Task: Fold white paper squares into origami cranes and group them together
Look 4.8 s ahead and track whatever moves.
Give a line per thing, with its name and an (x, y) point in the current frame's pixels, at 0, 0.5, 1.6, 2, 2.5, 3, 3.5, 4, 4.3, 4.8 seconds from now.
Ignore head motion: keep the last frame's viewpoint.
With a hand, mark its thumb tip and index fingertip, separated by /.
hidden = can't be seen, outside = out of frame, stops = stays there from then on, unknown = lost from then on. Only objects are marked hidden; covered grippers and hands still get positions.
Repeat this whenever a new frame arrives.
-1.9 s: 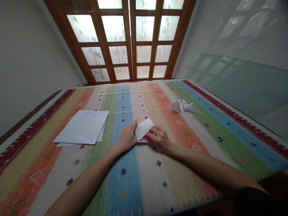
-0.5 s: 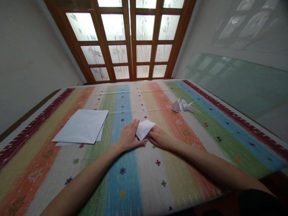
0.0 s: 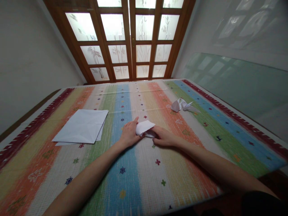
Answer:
partly folded white paper crane: (145, 128) (145, 128) (145, 128) (146, 128) (146, 128) (144, 127) (142, 125) (143, 125) (143, 138) (141, 142)
left hand: (144, 134)/(139, 118) (143, 133)/(140, 119) (138, 133)/(140, 121) (138, 134)/(139, 121) (138, 134)/(139, 121) (144, 137)/(141, 120) (143, 131)/(142, 118) (138, 126)/(142, 119) (141, 130)/(142, 132) (142, 138)/(142, 135)
right hand: (155, 139)/(144, 131) (150, 135)/(151, 137) (149, 131)/(148, 130) (152, 132)/(152, 132) (155, 134)/(152, 134) (147, 138)/(143, 137) (143, 135)/(144, 134) (143, 134)/(144, 134) (143, 122)/(144, 118) (142, 118)/(145, 123)

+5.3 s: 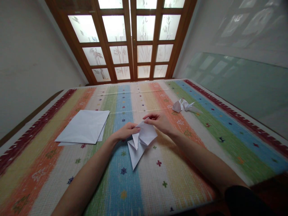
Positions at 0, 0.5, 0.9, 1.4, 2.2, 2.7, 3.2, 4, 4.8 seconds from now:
partly folded white paper crane: (141, 142) (138, 142) (137, 143) (137, 143) (137, 144) (141, 149) (139, 148) (142, 148) (145, 141)
left hand: (142, 131)/(139, 135) (141, 133)/(139, 137) (140, 135)/(138, 138) (140, 136)/(140, 138) (143, 122)/(143, 124) (145, 123)/(144, 124) (142, 123)/(143, 124) (141, 122)/(143, 124) (143, 123)/(144, 126)

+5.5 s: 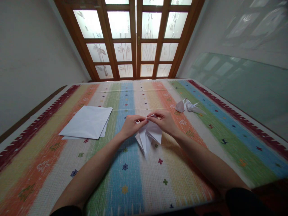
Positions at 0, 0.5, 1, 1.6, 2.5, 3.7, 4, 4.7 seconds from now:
partly folded white paper crane: (148, 134) (149, 137) (149, 142) (149, 144) (150, 142) (152, 135) (152, 133) (152, 131)
right hand: (147, 117)/(147, 118) (148, 117)/(147, 115) (149, 114)/(149, 116) (147, 116)/(150, 120) (149, 116)/(151, 119) (150, 114)/(152, 118) (151, 112)/(154, 117) (153, 110)/(155, 115)

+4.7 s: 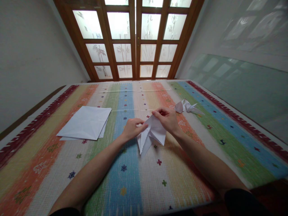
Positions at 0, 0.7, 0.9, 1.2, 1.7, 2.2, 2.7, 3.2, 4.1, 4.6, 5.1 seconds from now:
partly folded white paper crane: (151, 131) (150, 131) (150, 130) (150, 130) (150, 130) (149, 131) (145, 126) (146, 126) (147, 125) (145, 126) (146, 123)
left hand: (147, 124)/(147, 127) (140, 118)/(145, 118) (140, 120)/(143, 120) (143, 123)/(144, 123) (141, 123)/(144, 123) (144, 122)/(144, 124) (140, 119)/(140, 120) (140, 119)/(141, 118) (143, 130)/(141, 132) (143, 130)/(140, 132) (138, 131)/(139, 133)
right hand: (152, 111)/(154, 116) (152, 111)/(154, 115) (153, 110)/(154, 114) (152, 111)/(154, 115) (152, 111)/(153, 116) (153, 111)/(152, 117) (164, 121)/(156, 117) (153, 132)/(152, 132) (152, 127)/(154, 128) (146, 130)/(146, 129) (144, 128)/(146, 127)

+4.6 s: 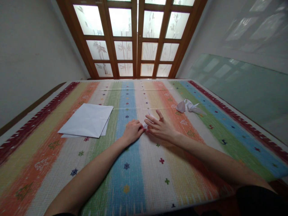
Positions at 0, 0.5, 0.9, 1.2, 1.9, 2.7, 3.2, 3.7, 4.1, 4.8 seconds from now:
partly folded white paper crane: (148, 124) (148, 122) (146, 124) (147, 123) (149, 122) (148, 122) (145, 124) (145, 141) (146, 144) (148, 147)
left hand: (145, 129)/(142, 131) (140, 129)/(141, 132) (138, 132)/(140, 130) (140, 135)/(142, 134) unknown
right hand: (148, 128)/(148, 128) (146, 126)/(148, 125) (146, 126)/(148, 126) (146, 126)/(149, 126) (153, 122)/(152, 118) (151, 120)/(150, 113) (150, 121)/(150, 119) (146, 122)/(147, 124) (146, 122)/(147, 124) (145, 119)/(147, 123)

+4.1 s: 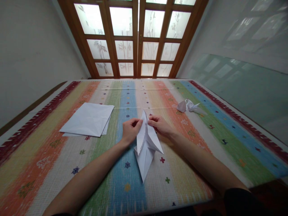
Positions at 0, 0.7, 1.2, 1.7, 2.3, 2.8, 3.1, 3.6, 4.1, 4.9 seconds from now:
partly folded white paper crane: (147, 143) (149, 147) (148, 147) (143, 150) (143, 150) (147, 150) (143, 147) (146, 129) (143, 134) (144, 136)
left hand: (142, 121)/(143, 123) (143, 122)/(143, 127) (143, 119)/(143, 121) (141, 119)/(142, 125) (141, 119)/(142, 123) (143, 119)/(142, 122) (137, 115)/(138, 121) (145, 124)/(143, 114) (139, 125)/(142, 126) (142, 131)/(145, 123)
right hand: (147, 121)/(148, 123) (146, 119)/(148, 123) (145, 121)/(149, 126) (142, 123)/(146, 127) (142, 125)/(146, 129) (143, 123)/(146, 128) (140, 130)/(144, 132) (148, 119)/(149, 121) (147, 131)/(146, 129) (149, 128)/(145, 129)

